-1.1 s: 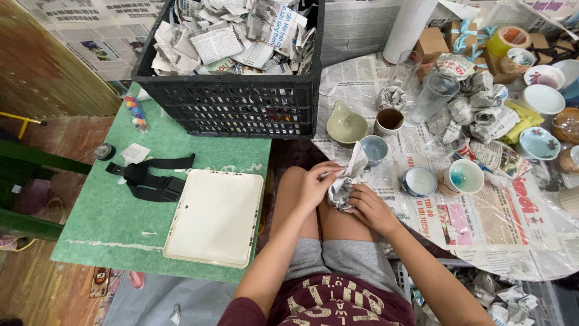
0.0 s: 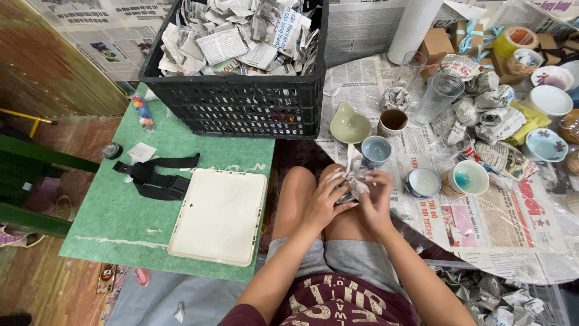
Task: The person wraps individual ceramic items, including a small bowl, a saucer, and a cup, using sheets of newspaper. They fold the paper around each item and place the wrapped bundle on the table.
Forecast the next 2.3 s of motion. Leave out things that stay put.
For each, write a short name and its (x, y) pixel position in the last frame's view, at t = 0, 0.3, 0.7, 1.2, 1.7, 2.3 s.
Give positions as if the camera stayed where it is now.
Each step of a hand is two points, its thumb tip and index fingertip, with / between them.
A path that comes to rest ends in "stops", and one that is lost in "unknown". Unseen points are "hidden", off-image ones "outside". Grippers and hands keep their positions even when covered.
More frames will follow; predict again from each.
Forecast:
left hand: (355, 203)/(351, 182) (354, 204)/(353, 182) (355, 203)/(345, 175) (355, 204)/(340, 177) (350, 200)/(341, 180) (339, 197)/(340, 185)
right hand: (361, 189)/(372, 178) (360, 164)/(351, 159) (361, 163)/(345, 168) (346, 184)/(337, 175) (352, 179)/(347, 159) (347, 197)/(343, 191)

